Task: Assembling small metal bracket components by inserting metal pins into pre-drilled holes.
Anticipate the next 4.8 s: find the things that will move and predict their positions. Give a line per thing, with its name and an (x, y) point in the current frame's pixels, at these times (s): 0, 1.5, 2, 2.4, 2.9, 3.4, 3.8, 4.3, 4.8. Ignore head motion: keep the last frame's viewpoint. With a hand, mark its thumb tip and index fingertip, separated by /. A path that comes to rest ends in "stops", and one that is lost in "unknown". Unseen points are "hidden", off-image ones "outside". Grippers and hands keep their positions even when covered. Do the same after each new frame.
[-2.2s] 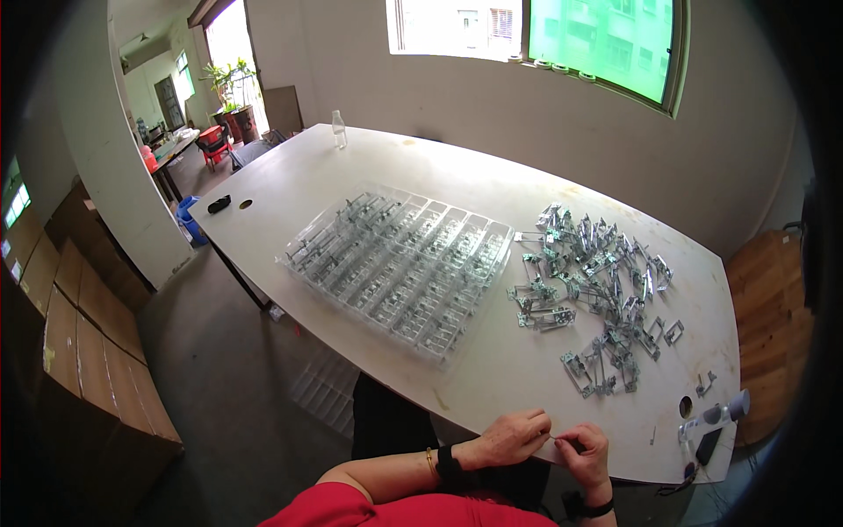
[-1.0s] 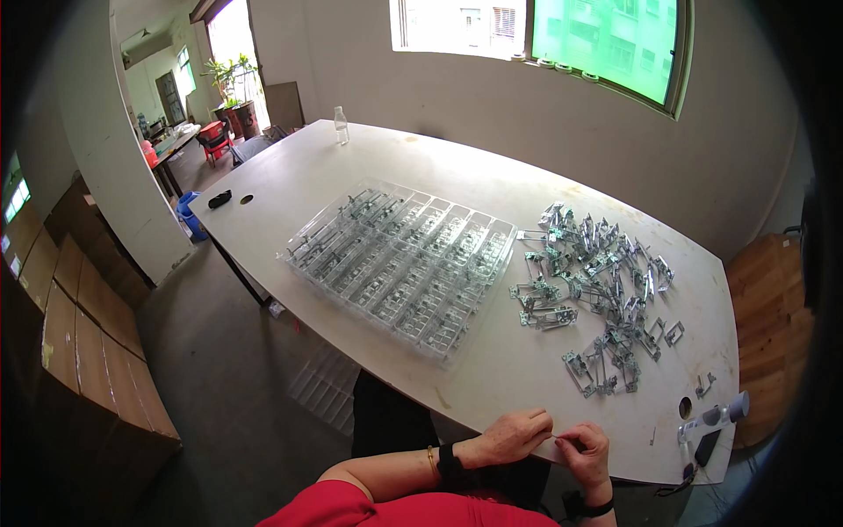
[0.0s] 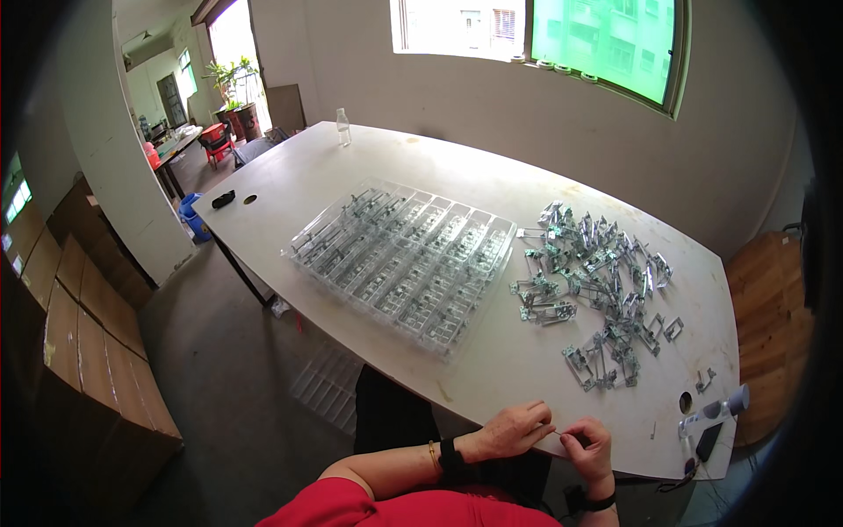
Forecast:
thin metal pin: (557, 432) (543, 421) (542, 427) (541, 428) (539, 427) (537, 427) (527, 428) (534, 426) (537, 429)
left hand: (550, 429)/(543, 423) (522, 465)/(541, 457) (512, 472)/(528, 467) (507, 469)/(505, 465) (506, 468)/(505, 462) (505, 467)/(513, 460) (506, 467)/(516, 460) (506, 471)/(509, 462) (508, 469)/(506, 464)
right hand: (563, 437)/(567, 436) (550, 430)/(553, 425) (550, 433)/(552, 429) (548, 437)/(550, 435) (544, 439)/(548, 437) (542, 437)/(544, 436) stops

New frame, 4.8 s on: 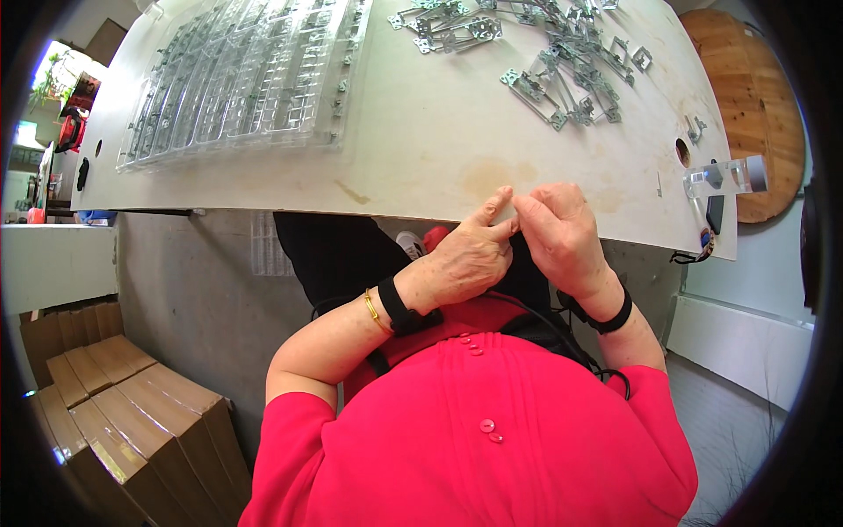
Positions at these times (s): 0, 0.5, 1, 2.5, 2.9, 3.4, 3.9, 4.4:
thin metal pin: (510, 199) (524, 181) (489, 210) (494, 209) (501, 204) (502, 197) (495, 208) (503, 203)
left hand: (494, 261)/(490, 254) (505, 272)/(495, 272) (474, 263)/(462, 271) (499, 238)/(476, 256) (501, 243)/(478, 261) (507, 256)/(484, 269) stops
right hand: (526, 215)/(521, 200) (542, 199)/(542, 190) (519, 230)/(510, 216) (511, 219)/(508, 216) (513, 214)/(511, 210) (516, 210)/(515, 207) (514, 213)/(511, 211) (517, 207)/(515, 205)

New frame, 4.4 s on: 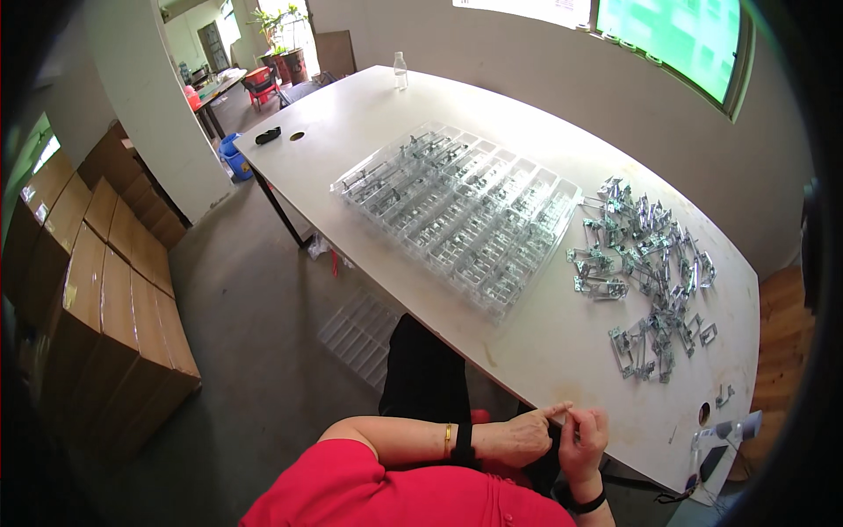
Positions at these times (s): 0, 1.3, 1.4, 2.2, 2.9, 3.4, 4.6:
thin metal pin: (565, 410) (558, 410) (559, 409) (571, 406) (567, 406) (570, 405) (634, 416)
left hand: (538, 447)/(520, 450) (544, 434)/(521, 439) (544, 431)/(522, 437) (550, 435)/(524, 437) (538, 446)/(522, 450) (533, 449)/(521, 450) (625, 370)/(629, 360)
right hand: (571, 417)/(572, 414) (572, 415)/(571, 413) (569, 415)/(569, 412) (576, 414)/(575, 411) (573, 416)/(574, 415) (575, 413)/(576, 411) (635, 429)/(636, 430)

